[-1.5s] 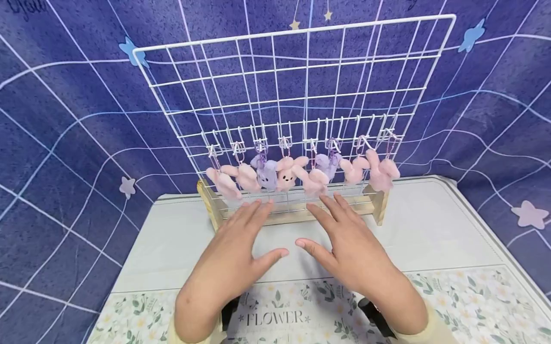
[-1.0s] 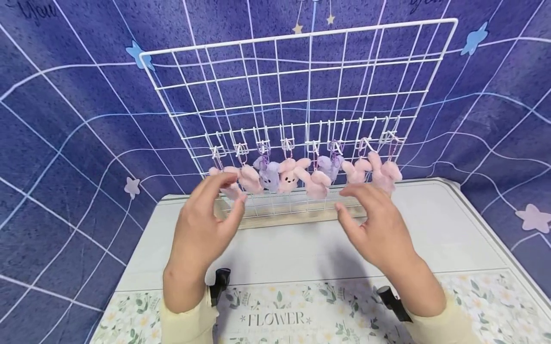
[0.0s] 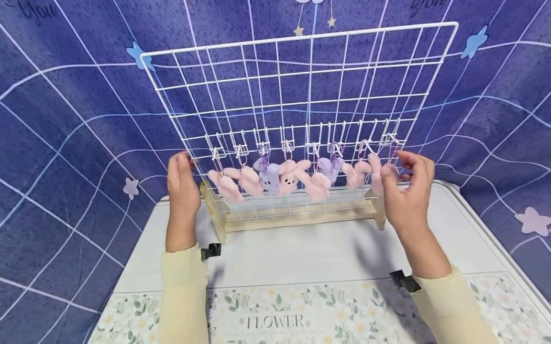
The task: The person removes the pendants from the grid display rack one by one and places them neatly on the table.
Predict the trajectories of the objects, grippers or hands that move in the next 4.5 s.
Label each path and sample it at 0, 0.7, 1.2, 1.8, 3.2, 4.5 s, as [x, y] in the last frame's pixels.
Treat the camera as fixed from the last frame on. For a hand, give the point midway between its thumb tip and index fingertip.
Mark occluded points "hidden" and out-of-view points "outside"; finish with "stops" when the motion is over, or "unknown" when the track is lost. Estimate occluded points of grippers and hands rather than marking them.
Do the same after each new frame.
pink plush bunny pendant: [378, 175] [376, 177] [384, 187] [393, 188] [364, 224] [371, 248]
left hand: [180, 155] [199, 177] [197, 180] stops
right hand: [388, 162] [375, 166] [385, 167] [381, 181] [359, 226] [359, 241]

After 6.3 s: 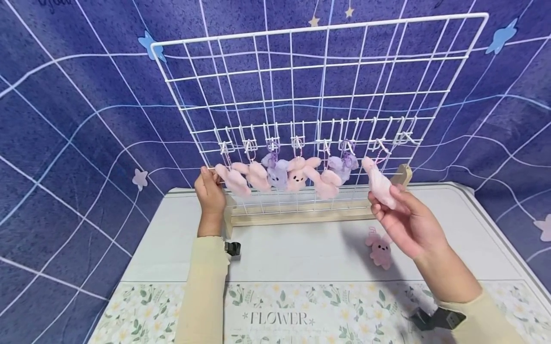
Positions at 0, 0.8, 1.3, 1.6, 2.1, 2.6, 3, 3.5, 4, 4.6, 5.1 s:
pink plush bunny pendant: [380, 185] [386, 191] [388, 202] [379, 209] [368, 227] [358, 237] [357, 245] [353, 247] [355, 248] [360, 250] [360, 250]
right hand: [384, 188] [386, 202] [386, 211] [375, 211] [355, 223] [348, 234] [347, 246] [347, 262] [332, 241] [337, 194] [347, 183]

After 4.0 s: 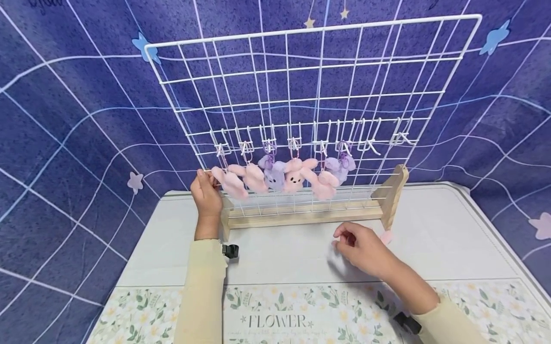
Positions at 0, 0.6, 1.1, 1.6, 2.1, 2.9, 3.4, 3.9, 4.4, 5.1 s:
purple plush bunny pendant: [339, 169] [339, 169] [347, 168] [356, 171] [364, 172] [357, 195] [337, 222] [331, 241] [328, 237] [330, 247]
right hand: [330, 243] [335, 195] [344, 184] [352, 180] [356, 177] [355, 191] [330, 219] [324, 236] [322, 234] [324, 259]

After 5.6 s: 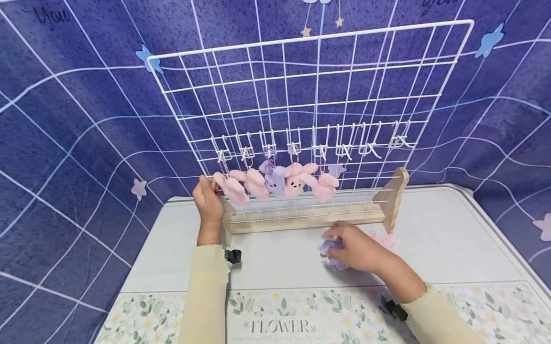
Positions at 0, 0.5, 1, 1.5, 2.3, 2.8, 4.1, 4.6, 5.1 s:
pink plush bunny pendant: [325, 187] [325, 187] [324, 191] [328, 194] [328, 204] [323, 212] [309, 246] [312, 257] [314, 258]
right hand: [319, 245] [330, 194] [331, 191] [335, 197] [330, 210] [323, 209] [303, 243] [314, 261] [300, 232]

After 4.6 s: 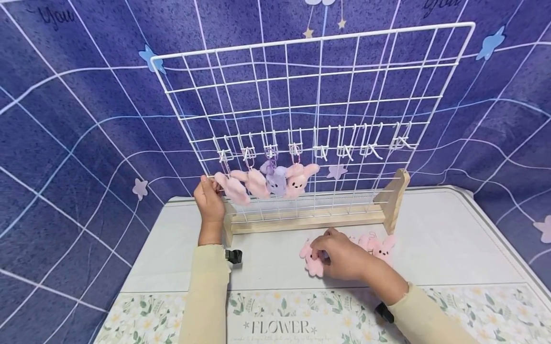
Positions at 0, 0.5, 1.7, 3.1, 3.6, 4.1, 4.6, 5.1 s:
pink plush bunny pendant: [298, 180] [298, 180] [308, 187] [307, 206] [303, 219] [300, 236] [295, 251] [293, 258]
right hand: [315, 262] [300, 233] [300, 191] [298, 213] [293, 211] [286, 231] [281, 245] [279, 254]

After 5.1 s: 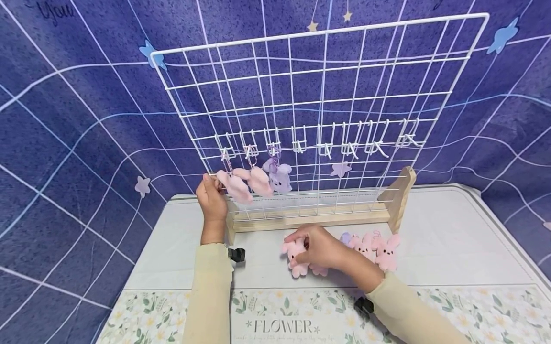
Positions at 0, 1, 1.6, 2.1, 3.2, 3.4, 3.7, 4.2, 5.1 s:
purple plush bunny pendant: [280, 177] [280, 177] [280, 177] [283, 183] [286, 190] [285, 196] [285, 206] [283, 224] [278, 239]
right hand: [282, 253] [281, 227] [279, 191] [275, 191] [277, 201] [277, 208] [280, 215] [279, 231] [275, 241]

